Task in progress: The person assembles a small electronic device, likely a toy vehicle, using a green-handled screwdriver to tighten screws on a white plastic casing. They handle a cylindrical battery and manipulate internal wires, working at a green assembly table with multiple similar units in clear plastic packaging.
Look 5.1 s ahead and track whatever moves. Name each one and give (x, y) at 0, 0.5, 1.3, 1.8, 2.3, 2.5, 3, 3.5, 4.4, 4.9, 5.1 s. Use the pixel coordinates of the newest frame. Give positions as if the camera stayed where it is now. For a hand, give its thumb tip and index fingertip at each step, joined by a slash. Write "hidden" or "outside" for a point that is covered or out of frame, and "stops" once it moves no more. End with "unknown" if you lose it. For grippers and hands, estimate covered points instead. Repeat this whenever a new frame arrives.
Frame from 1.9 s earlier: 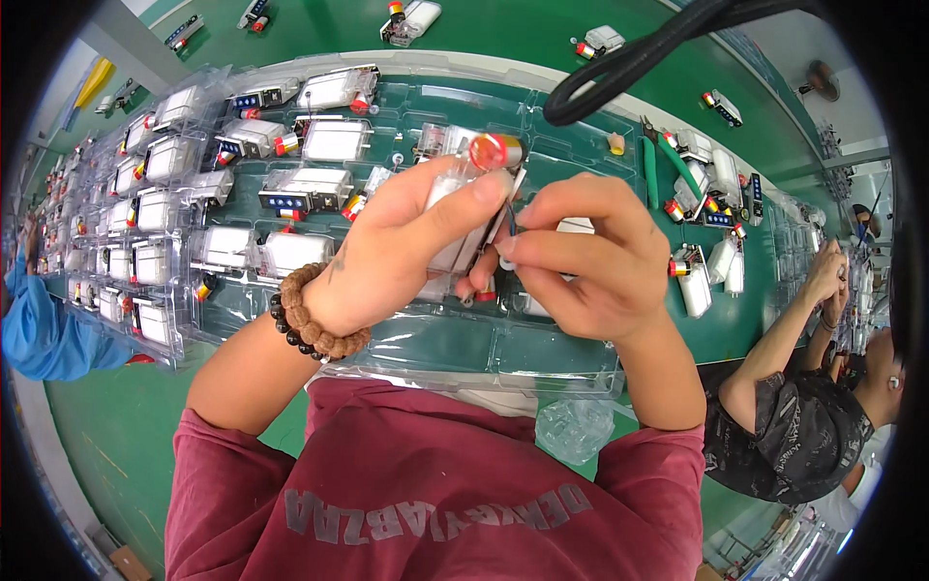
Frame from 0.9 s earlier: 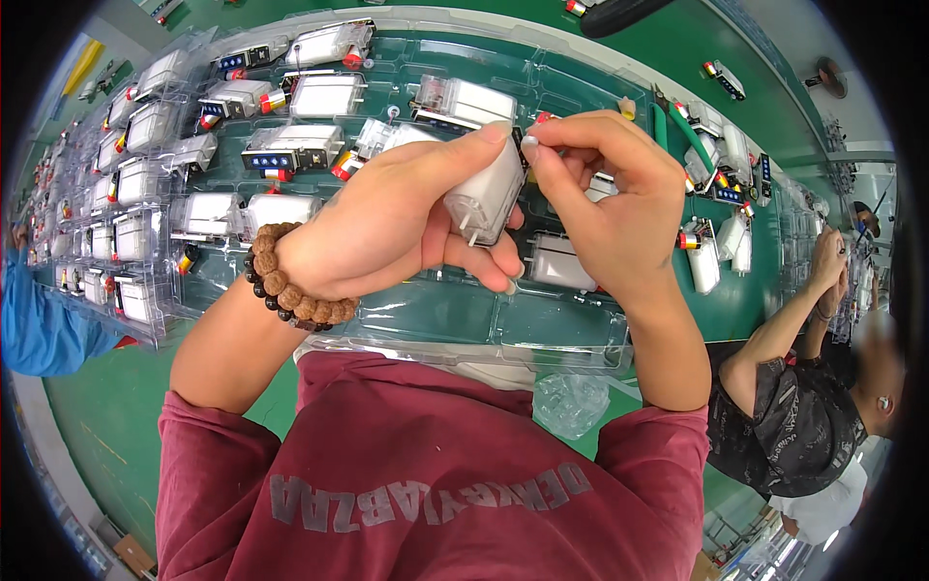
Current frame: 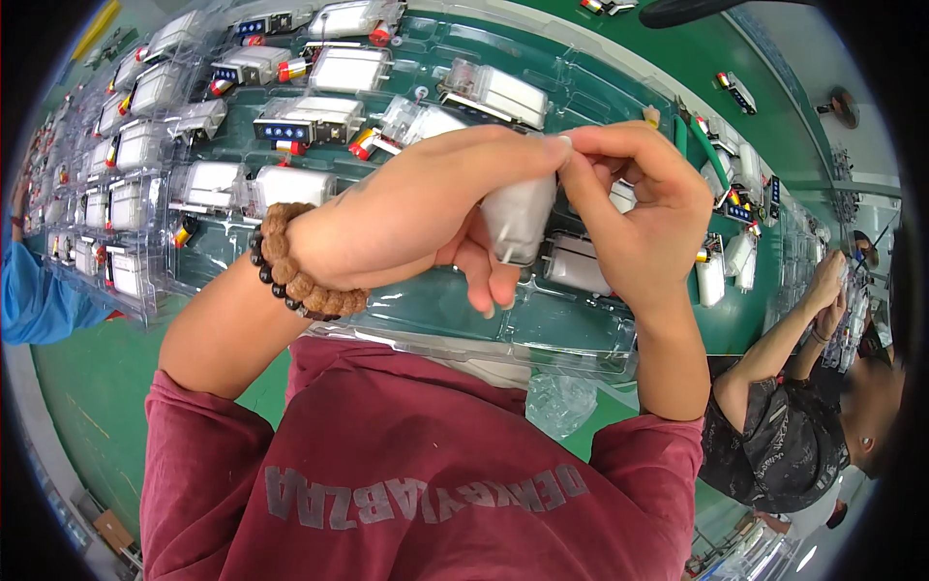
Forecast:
white and clear plastic module with wired motor: (520, 206) (527, 158) (541, 173) (538, 163) (534, 161) (535, 164) (536, 161) (533, 160) (538, 161) (544, 162) (548, 163)
left hand: (536, 130)/(553, 194) (512, 224)/(560, 107) (495, 215)/(552, 106) (488, 205)/(554, 97) (488, 209)/(549, 101) (488, 208)/(547, 101) (487, 207)/(543, 100) (483, 208)/(537, 101) (480, 218)/(532, 107) (494, 225)/(531, 112) (497, 226)/(532, 113)
right hand: (570, 156)/(575, 145) (592, 186)/(597, 175) (579, 223)/(591, 191) (578, 231)/(575, 174) (575, 227)/(561, 170) (574, 216)/(559, 171) (564, 234)/(556, 178) (567, 218)/(556, 173) (559, 209)/(562, 170) (562, 234)/(558, 183) (559, 241)/(557, 188)

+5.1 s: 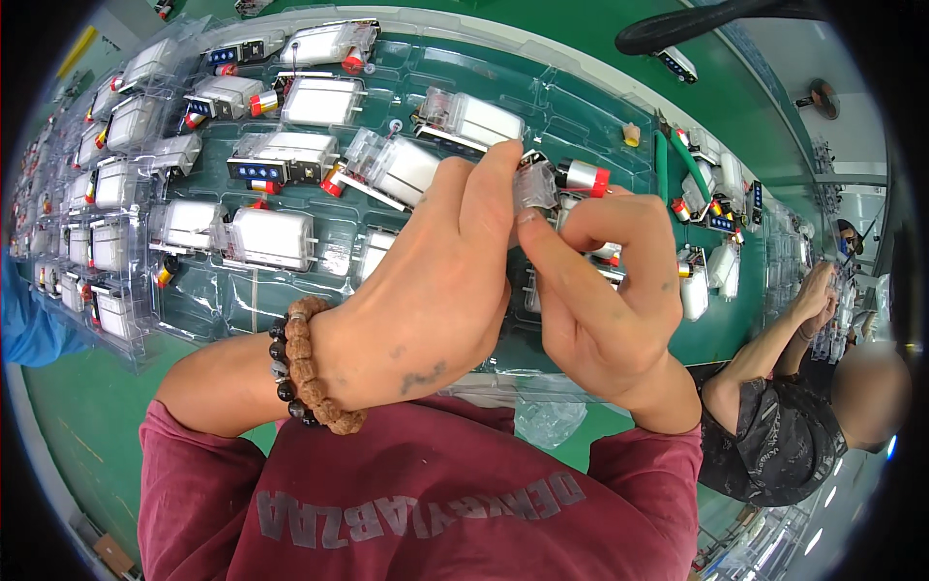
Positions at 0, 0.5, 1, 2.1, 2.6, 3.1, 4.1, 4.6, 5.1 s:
white and clear plastic module with wired motor: (528, 196) (516, 192) (519, 203) (517, 223) (510, 214) (508, 211) (507, 206) (502, 205) (509, 211)
left hand: (478, 259)/(511, 145) (469, 250)/(506, 138) (467, 254)/(519, 147) (481, 263)/(513, 167) (473, 259)/(510, 157) (474, 256)/(506, 157) (480, 252)/(502, 154) (473, 247)/(502, 150) (485, 249)/(509, 156)
right hand: (541, 274)/(539, 226) (539, 241)/(541, 212) (549, 251)/(545, 218) (536, 296)/(535, 253) (537, 254)/(541, 230) (544, 298)/(539, 234) (524, 275)/(526, 237) (536, 241)/(534, 224) (530, 254)/(533, 242)

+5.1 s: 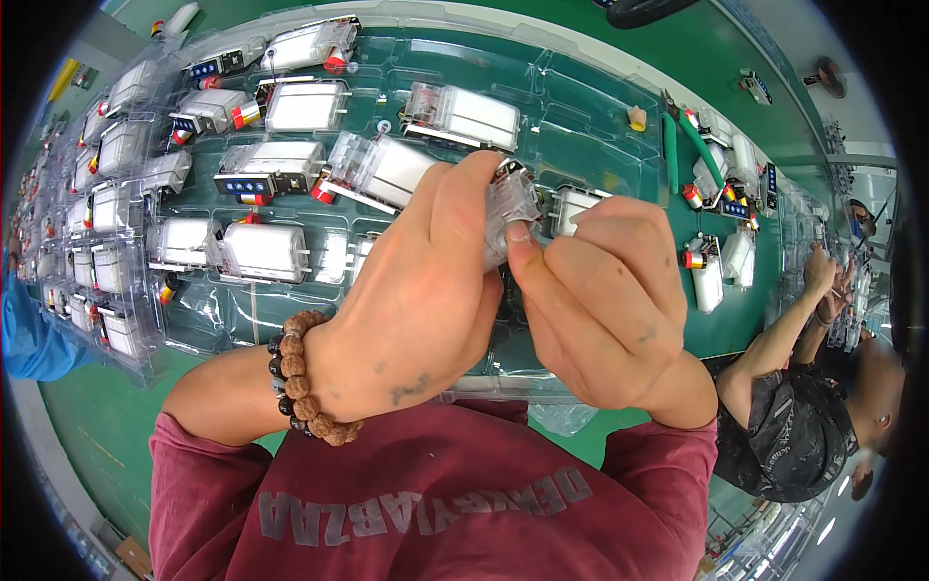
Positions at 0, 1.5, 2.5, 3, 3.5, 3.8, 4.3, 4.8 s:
right hand: (530, 257)/(530, 247) (542, 253)/(529, 237) (534, 275)/(532, 228) (527, 270)/(521, 230) (536, 252)/(515, 227) (536, 254)/(512, 231) (527, 260)/(513, 232) (527, 246)/(522, 227)

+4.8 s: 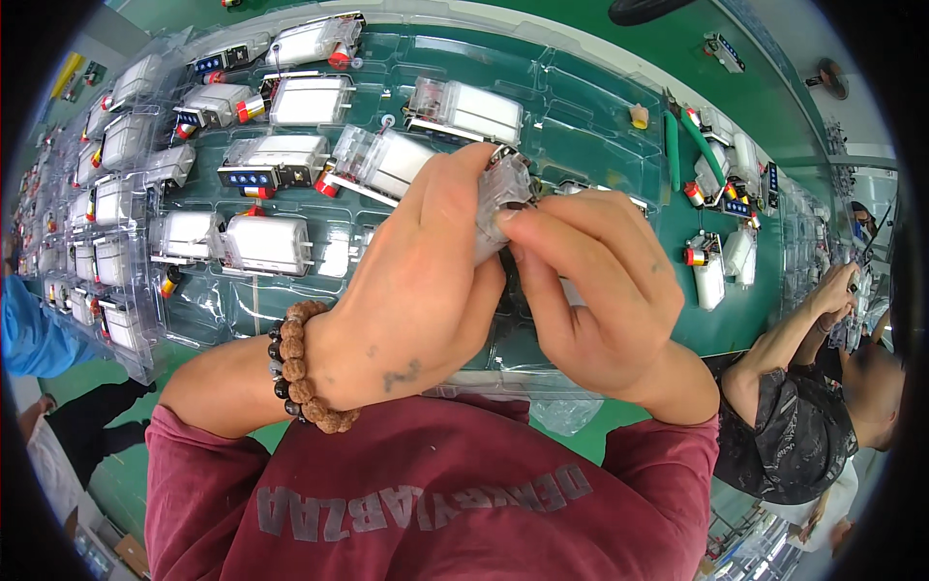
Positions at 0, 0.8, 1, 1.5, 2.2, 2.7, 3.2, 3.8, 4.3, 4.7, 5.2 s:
white and clear plastic module with wired motor: (496, 203) (502, 214) (500, 214) (500, 209) (501, 212) (501, 206) (503, 209) (504, 205) (455, 214) (488, 210) (484, 225)
green-handled cutting pliers: (684, 132) (684, 132) (684, 132) (684, 132) (684, 132) (684, 132) (684, 132) (684, 132) (684, 132) (672, 118) (780, 142)
left hand: (482, 248)/(492, 146) (484, 258)/(503, 158) (484, 255)/(506, 155) (491, 252)/(508, 150) (485, 258)/(499, 154) (477, 252)/(497, 152) (480, 260)/(500, 154) (476, 250)/(493, 154) (483, 236)/(479, 145) (503, 257)/(472, 141) (528, 265)/(481, 140)
right hand: (529, 239)/(524, 218) (542, 245)/(523, 231) (543, 244)/(524, 230) (544, 252)/(527, 234) (539, 258)/(522, 239) (534, 253)/(525, 225) (531, 279)/(522, 230) (541, 250)/(525, 228) (769, 192)/(768, 173) (665, 132)/(694, 111) (789, 93)/(744, 56)

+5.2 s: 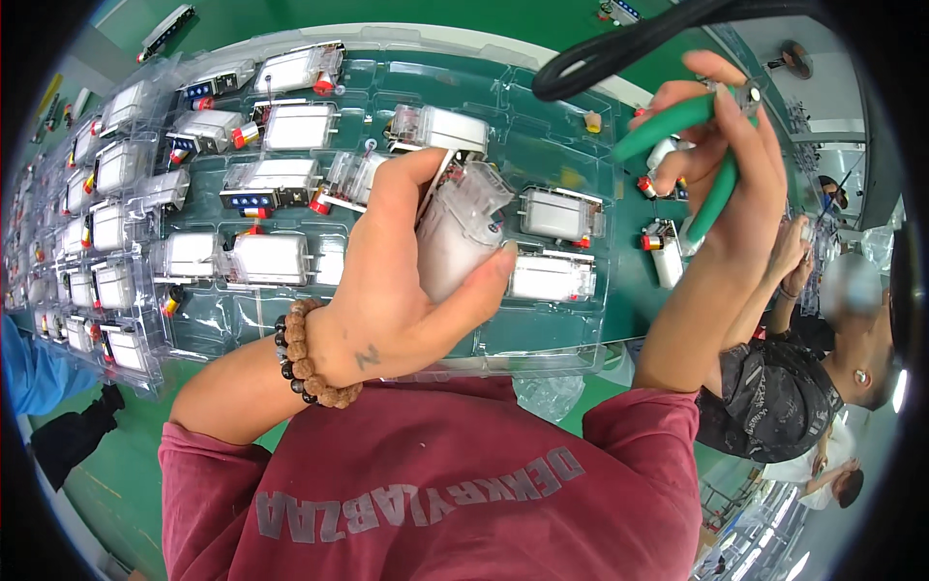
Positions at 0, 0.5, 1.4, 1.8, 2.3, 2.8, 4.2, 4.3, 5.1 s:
green-handled cutting pliers: (707, 139) (623, 227) (608, 250) (628, 252) (614, 258) (625, 256) (618, 259) (615, 258) (639, 237)
left hand: (497, 261)/(452, 162) (480, 268)/(454, 161) (472, 268)/(459, 180) (477, 265)/(464, 181) (473, 273)/(465, 190) (466, 259)/(460, 185) (469, 258)/(455, 178) (465, 257)/(455, 183) (465, 251)/(446, 168)
right hand: (718, 94)/(678, 65) (644, 204)/(634, 162) (558, 244)/(582, 210) (645, 227)/(644, 200) (581, 248)/(605, 214) (635, 240)/(638, 207) (583, 241)/(605, 213) (576, 245)/(596, 216) (602, 206)/(616, 192)

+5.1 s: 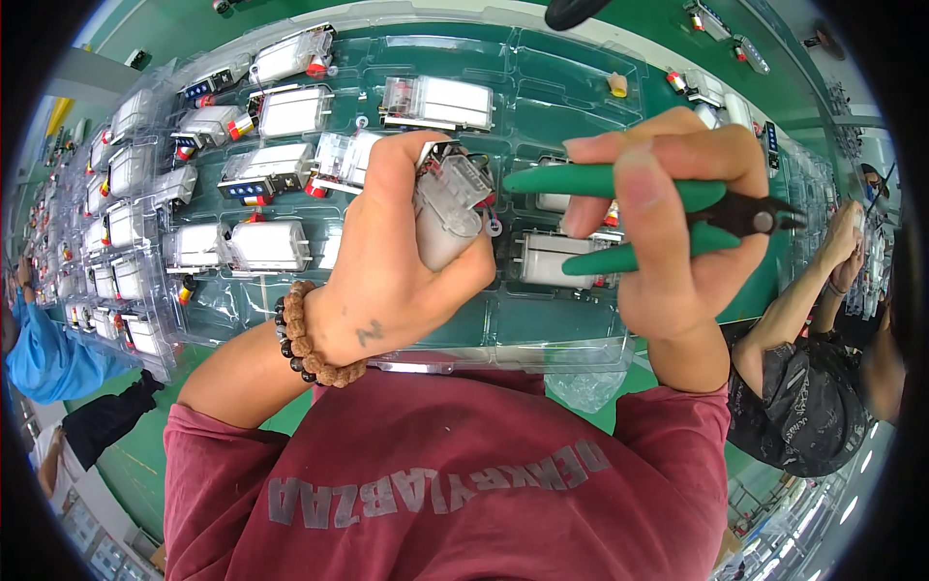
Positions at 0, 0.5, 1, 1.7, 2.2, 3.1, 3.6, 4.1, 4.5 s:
green-handled cutting pliers: (668, 215) (700, 117) (681, 121) (634, 134) stops
left hand: (473, 231)/(442, 139) (483, 240)/(453, 146) (492, 249)/(472, 147) (477, 248)/(460, 149) (465, 240)/(446, 146) (461, 237)/(447, 149) (470, 245)/(450, 153) (470, 236)/(447, 152) (456, 219)/(444, 143)
right hand: (616, 173)/(634, 156) (669, 113)/(675, 115) (621, 173)/(621, 122) (494, 242)/(492, 208) (490, 238)/(471, 201) (497, 236)/(465, 206) (494, 242)/(468, 208) (506, 240)/(465, 211) (518, 212)/(477, 189)

